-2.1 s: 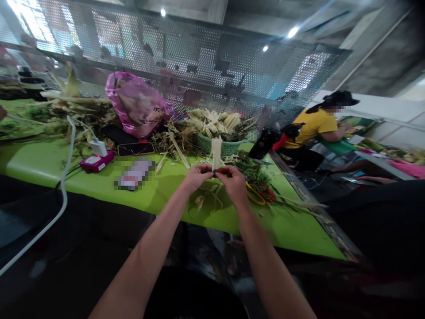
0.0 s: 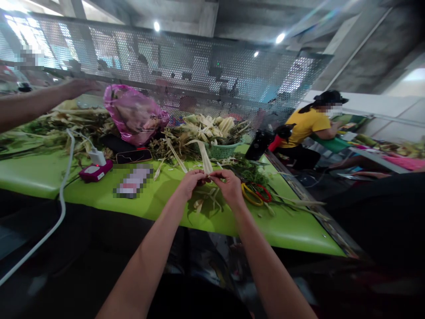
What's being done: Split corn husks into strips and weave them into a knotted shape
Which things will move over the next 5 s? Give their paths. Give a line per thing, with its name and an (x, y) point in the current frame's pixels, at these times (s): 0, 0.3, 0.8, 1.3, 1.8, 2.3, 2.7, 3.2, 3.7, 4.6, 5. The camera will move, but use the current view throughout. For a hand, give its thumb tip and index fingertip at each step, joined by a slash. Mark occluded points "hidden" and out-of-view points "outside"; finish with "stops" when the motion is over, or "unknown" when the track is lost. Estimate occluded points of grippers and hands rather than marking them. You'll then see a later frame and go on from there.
wide pale corn husk: (205, 158) (210, 156) (207, 156) (208, 157) (209, 158) (208, 159) (209, 159) (209, 158) (215, 160) (221, 165) (218, 162)
right hand: (211, 177)/(211, 176) (214, 176)/(214, 176) (212, 177)/(211, 175) (212, 176)/(213, 176) (213, 176)/(213, 174) (212, 176)/(213, 176) (215, 175)/(216, 174) (215, 175)/(215, 175) (217, 173)/(221, 169) (223, 170)/(219, 171) (254, 195)/(251, 185)

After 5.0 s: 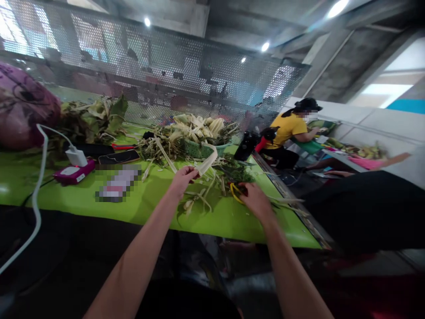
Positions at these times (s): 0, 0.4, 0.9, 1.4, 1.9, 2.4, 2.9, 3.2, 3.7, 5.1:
wide pale corn husk: (208, 162) (205, 161) (203, 158) (208, 160) (207, 159) (194, 171) (199, 171) (203, 173) hidden hidden
knotted corn husk strips: (195, 199) (195, 199) (195, 199) (195, 199) (195, 199) (195, 199) (195, 199) (195, 199) (203, 195) (203, 190)
scissors with yellow and red handles: (237, 190) (243, 183) (226, 191) (219, 189) (217, 189) (226, 183) (239, 189) stops
left hand: (200, 171)/(197, 173) (198, 169)/(196, 172) (197, 167)/(194, 171) (200, 169)/(197, 174) (200, 170)/(196, 174) (198, 170)/(196, 173) (201, 170)/(198, 172) (202, 175)/(201, 175) (198, 198)/(199, 193) (202, 196)/(204, 191)
right hand: (242, 194)/(239, 185) (239, 187)/(239, 178) (223, 195)/(219, 188) (213, 193)/(209, 185) (212, 193)/(209, 185) (227, 186)/(227, 178) (202, 172)/(201, 173) (208, 174)/(208, 177) (211, 187)/(213, 190) (207, 190)/(208, 193)

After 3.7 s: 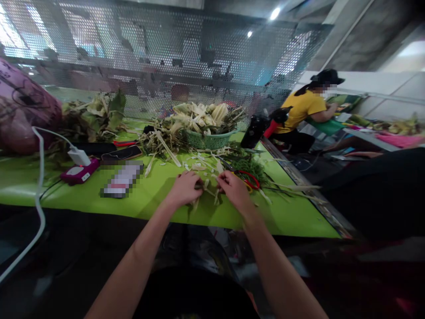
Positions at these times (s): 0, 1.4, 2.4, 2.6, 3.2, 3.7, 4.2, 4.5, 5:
knotted corn husk strips: (207, 187) (206, 182) (204, 181) (204, 182) (204, 179) stops
left hand: (202, 190)/(203, 186) (206, 188)/(208, 183) (205, 180)/(206, 183) (206, 181)/(207, 182) (205, 182)/(206, 180) (207, 180)/(204, 180) (203, 178)/(201, 178) (205, 179)/(203, 179) (206, 183)/(202, 179)
right hand: (216, 179)/(218, 181) (211, 182)/(213, 185) (209, 180)/(209, 181) (210, 178)/(211, 180) (209, 180)/(211, 179) (209, 181)/(207, 180) (204, 180)/(206, 175) (207, 176)/(206, 177) (209, 174)/(209, 176)

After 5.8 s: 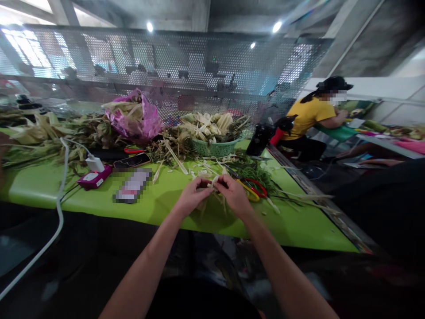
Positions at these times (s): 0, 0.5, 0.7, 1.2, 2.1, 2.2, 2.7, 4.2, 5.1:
knotted corn husk strips: (212, 185) (210, 184) (208, 183) (204, 181) (200, 183) (200, 184) (201, 184) (237, 182) (210, 167)
scissors with yellow and red handles: (252, 188) (252, 188) (252, 188) (252, 188) (223, 180) (223, 181) (217, 180) stops
left hand: (213, 190)/(212, 186) (212, 188)/(208, 189) (209, 185)/(207, 186) (206, 183)/(203, 184) (201, 183)/(199, 184) (200, 183)/(198, 184) (201, 184)/(199, 184) (239, 181)/(234, 180) (210, 165)/(207, 162)
right hand: (214, 183)/(216, 186) (214, 183)/(215, 186) (213, 183)/(214, 182) (211, 186)/(208, 185) (224, 185)/(226, 180) (233, 185)/(232, 180) (260, 188)/(259, 189) (250, 174)/(249, 171) (330, 164)/(333, 160)

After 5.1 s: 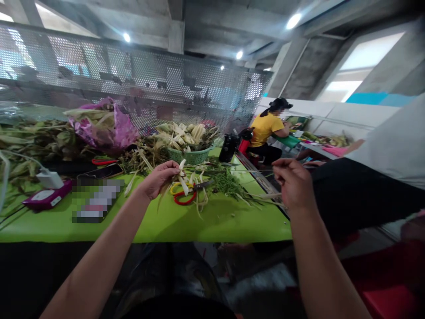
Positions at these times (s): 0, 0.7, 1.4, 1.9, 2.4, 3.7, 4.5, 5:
knotted corn husk strips: (181, 175) (167, 187) (181, 196) (181, 196) (181, 195) (184, 201) (181, 198) (183, 202)
left hand: (181, 172)/(179, 170) (166, 185)/(163, 184) (181, 194)/(179, 193) (180, 195)/(178, 193) (182, 196)/(179, 195) (189, 205)/(187, 203) (182, 199)/(183, 198) (183, 201)/(182, 199)
right hand: (274, 167)/(275, 164) (258, 170)/(255, 166) (184, 199)/(183, 194) (185, 199)/(186, 196) (183, 194)/(184, 193) (184, 195)/(187, 197) (185, 199)/(185, 202) (186, 194)/(188, 195)

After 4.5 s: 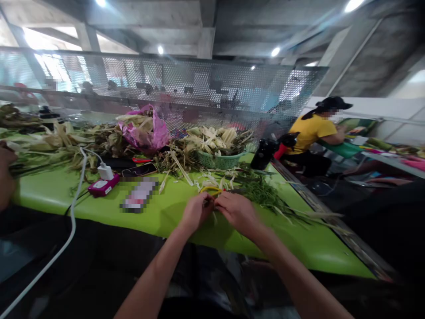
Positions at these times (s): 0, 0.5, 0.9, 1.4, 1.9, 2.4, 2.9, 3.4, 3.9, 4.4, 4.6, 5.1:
left hand: (214, 205)/(215, 204) (218, 208)/(215, 205) (212, 198)/(208, 197) (217, 211)/(220, 210) (211, 198)/(210, 196) (216, 208)/(219, 208) (213, 199)/(211, 195) (204, 196)/(207, 194) (214, 210)/(218, 191) (209, 200)/(208, 202) (216, 201)/(213, 203) (216, 199)/(214, 201)
right hand: (218, 206)/(217, 208) (220, 200)/(221, 202) (219, 205)/(215, 204) (222, 203)/(219, 205) (219, 205)/(214, 204) (221, 202)/(218, 204) (218, 201)/(215, 199) (212, 200)/(206, 198) (220, 199)/(217, 198) stops

